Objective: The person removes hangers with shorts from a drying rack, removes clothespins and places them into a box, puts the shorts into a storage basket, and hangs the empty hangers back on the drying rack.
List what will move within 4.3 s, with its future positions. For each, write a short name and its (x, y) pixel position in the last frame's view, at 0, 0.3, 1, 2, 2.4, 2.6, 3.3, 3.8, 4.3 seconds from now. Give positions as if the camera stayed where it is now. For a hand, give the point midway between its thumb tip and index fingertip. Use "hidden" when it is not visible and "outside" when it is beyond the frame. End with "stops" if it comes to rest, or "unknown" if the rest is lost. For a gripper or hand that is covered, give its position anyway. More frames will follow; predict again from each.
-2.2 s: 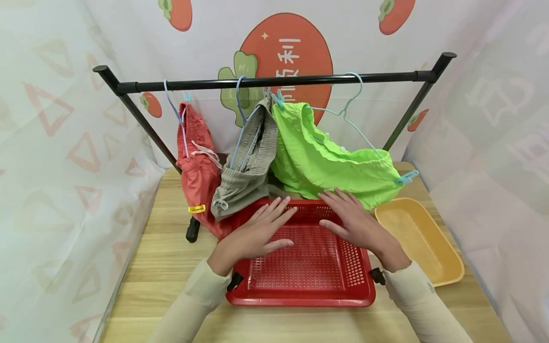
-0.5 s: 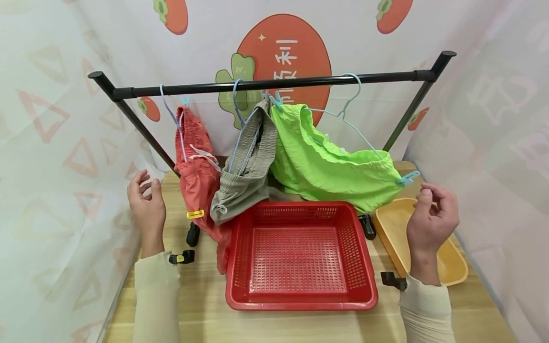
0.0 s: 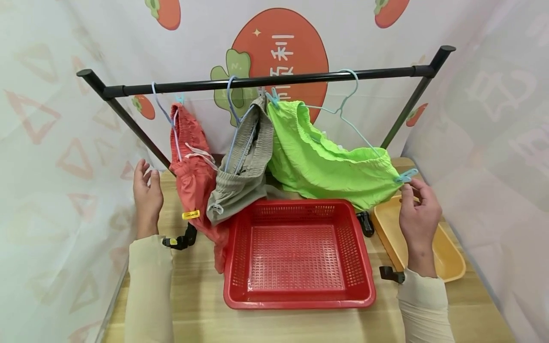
turquoise clothespin: (274, 98) (274, 98) (274, 98) (272, 100) (272, 99) (274, 99) (267, 100) (265, 104) (268, 108)
left hand: (146, 164) (148, 161) (157, 155) (166, 161) stops
right hand: (411, 183) (408, 183) (406, 185) (408, 190) (402, 191) (402, 189) (395, 185) (395, 190) (406, 180)

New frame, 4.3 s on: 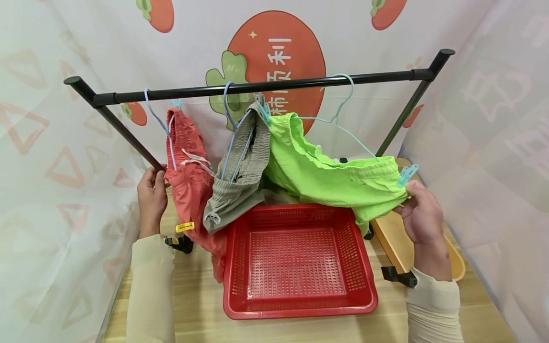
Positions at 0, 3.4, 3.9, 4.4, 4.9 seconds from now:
neon green shorts: (333, 177) (369, 202) (368, 199) (359, 209) (340, 213)
pale turquoise wire hanger: (335, 122) (378, 133) (375, 129) (364, 136) (338, 141)
turquoise clothespin: (407, 175) (472, 181) (467, 178) (465, 173) (444, 169)
turquoise clothespin: (265, 113) (275, 140) (269, 140) (248, 162) (224, 176)
right hand: (406, 186) (474, 200) (473, 195) (472, 191) (451, 182)

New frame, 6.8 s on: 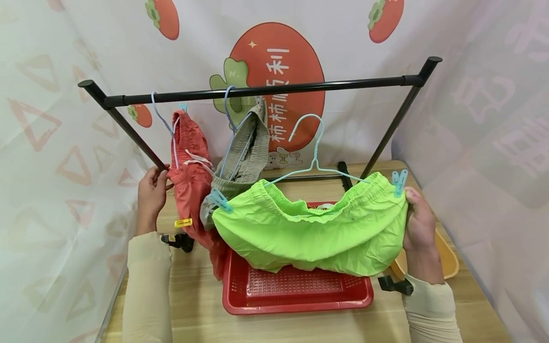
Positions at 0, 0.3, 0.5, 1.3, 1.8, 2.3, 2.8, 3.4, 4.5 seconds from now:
neon green shorts: (314, 233) (315, 234) (315, 235) (321, 239) (321, 243) (317, 250) (313, 253) (314, 254) (312, 259)
pale turquoise wire hanger: (315, 167) (317, 169) (318, 170) (321, 175) (321, 183) (316, 195) (309, 203) (311, 207) (316, 215)
turquoise clothespin: (399, 182) (400, 184) (399, 185) (402, 192) (402, 195) (397, 203) (383, 208) (378, 216) (376, 226)
turquoise clothespin: (220, 200) (223, 201) (225, 201) (234, 205) (233, 216) (232, 231) (229, 235) (233, 234) (236, 237)
left hand: (164, 168) (157, 169) (144, 175) (190, 240) (224, 242) (229, 243) (228, 245) (232, 244) (233, 246)
right hand: (407, 196) (408, 199) (407, 197) (409, 204) (409, 206) (403, 211) (388, 218) (387, 214) (381, 223)

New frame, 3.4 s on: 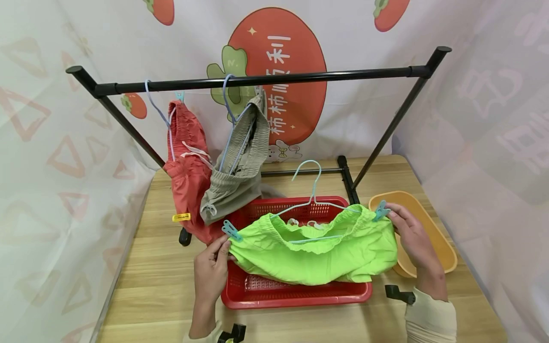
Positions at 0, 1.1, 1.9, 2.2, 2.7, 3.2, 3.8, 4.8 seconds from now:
turquoise clothespin: (380, 212) (377, 222) (377, 224) (379, 223) (382, 220) (392, 215) (401, 213) hidden
right hand: (389, 210) (383, 219) (385, 220) (389, 219) (394, 216) (404, 212) (411, 212) (387, 216)

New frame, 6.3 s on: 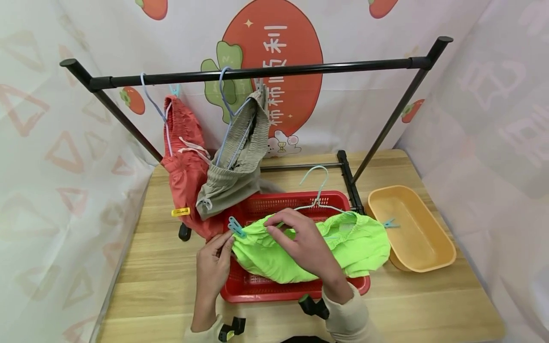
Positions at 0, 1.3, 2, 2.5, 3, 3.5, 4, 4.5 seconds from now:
turquoise clothespin: (236, 227) (237, 225) (239, 225) (239, 222) (242, 217) (257, 211) (307, 203) (376, 196)
right hand: (267, 229) (235, 226) (235, 229) (236, 227) (239, 220) (254, 214) (310, 202) (381, 195)

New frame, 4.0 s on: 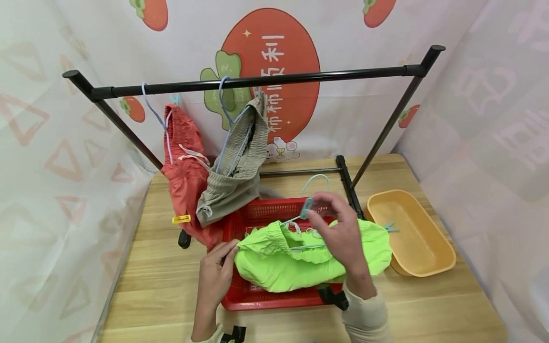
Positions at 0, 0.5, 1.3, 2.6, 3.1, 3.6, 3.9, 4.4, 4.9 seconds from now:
pale turquoise wire hanger: (317, 212) (318, 211) (319, 211) (318, 211) (317, 211) (311, 211) (303, 216) (293, 214) (289, 212)
turquoise clothespin: (306, 208) (375, 200) (408, 206) (377, 215) (377, 215) hidden hidden hidden hidden
left hand: (239, 246) (239, 246) (239, 245) (238, 245) (239, 245) (243, 246) (251, 246) (250, 241) (250, 236)
right hand: (309, 207) (379, 199) (414, 204) (372, 224) (374, 228) (375, 223) (369, 224) (363, 220) (359, 217)

